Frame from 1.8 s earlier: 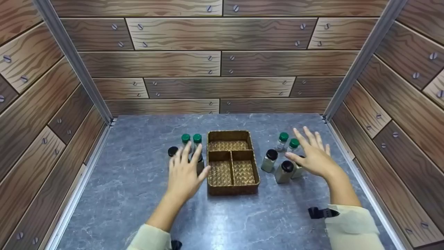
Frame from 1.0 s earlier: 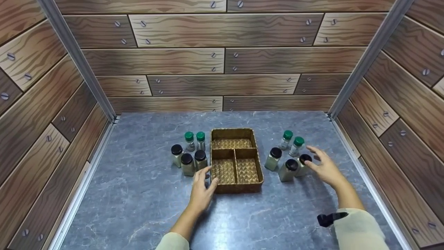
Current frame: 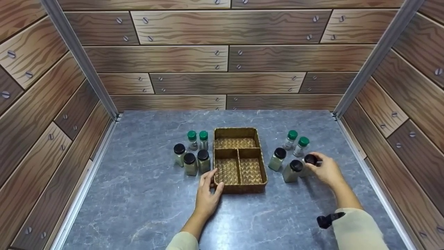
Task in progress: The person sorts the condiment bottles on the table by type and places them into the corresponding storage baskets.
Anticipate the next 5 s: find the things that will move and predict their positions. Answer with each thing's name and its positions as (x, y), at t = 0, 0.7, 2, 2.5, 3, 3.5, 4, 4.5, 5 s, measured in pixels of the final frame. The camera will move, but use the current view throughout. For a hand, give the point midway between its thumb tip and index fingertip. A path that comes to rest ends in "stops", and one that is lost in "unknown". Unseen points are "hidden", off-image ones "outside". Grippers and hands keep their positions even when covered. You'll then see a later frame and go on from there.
black-capped jar of pale spice: (308, 165) (313, 168) (298, 143) (281, 146) (268, 149) (254, 153) (249, 155) stops
right hand: (311, 162) (318, 162) (306, 141) (290, 145) (276, 146) (260, 150) (252, 152) stops

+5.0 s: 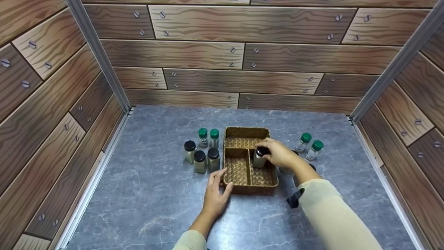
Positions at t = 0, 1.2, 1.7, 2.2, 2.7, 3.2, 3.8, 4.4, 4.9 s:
black-capped jar of dark spice: (297, 181) (297, 181) (297, 181) (297, 181) (297, 181) (297, 181) (309, 177) stops
right hand: (264, 153) (263, 152) (275, 150) (296, 150) (308, 157) (309, 167) stops

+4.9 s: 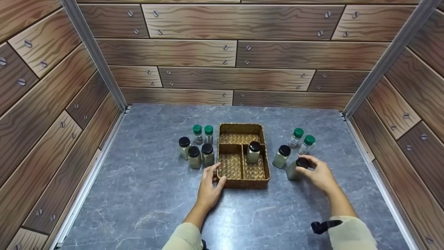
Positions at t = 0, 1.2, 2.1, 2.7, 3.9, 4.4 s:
black-capped jar of dark spice: (297, 169) (302, 160) (285, 153) (263, 152) (234, 150) (230, 151)
right hand: (301, 164) (305, 154) (288, 148) (266, 148) (237, 147) (233, 147)

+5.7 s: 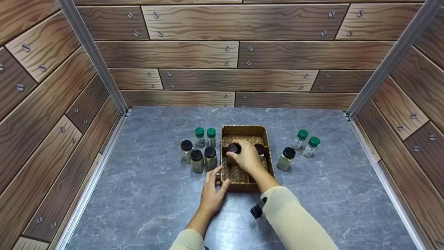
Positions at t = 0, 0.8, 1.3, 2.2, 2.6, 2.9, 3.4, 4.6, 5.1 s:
right hand: (236, 150) (236, 149) (239, 150) (255, 152) (269, 154) (280, 153) (298, 146) (316, 143) (317, 144)

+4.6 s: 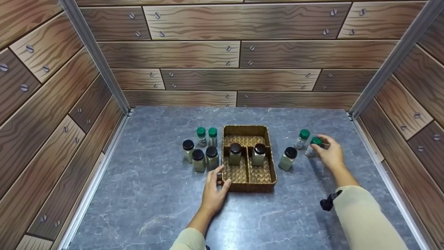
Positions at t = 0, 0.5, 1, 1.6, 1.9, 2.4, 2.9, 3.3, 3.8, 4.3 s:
green-capped shaker bottle: (313, 147) (313, 147) (314, 148) (311, 150) (310, 145) (299, 135) (279, 128) (267, 126) (264, 129) (261, 131)
right hand: (318, 143) (319, 144) (319, 145) (315, 147) (313, 142) (303, 132) (284, 126) (273, 123) (269, 127) (265, 129)

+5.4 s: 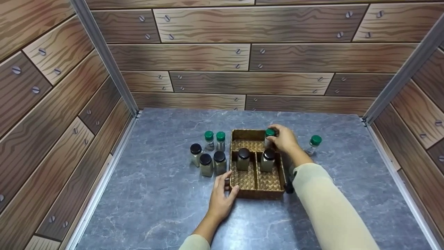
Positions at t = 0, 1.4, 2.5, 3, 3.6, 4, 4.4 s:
right hand: (273, 135) (275, 134) (296, 135) (312, 138) (317, 141) stops

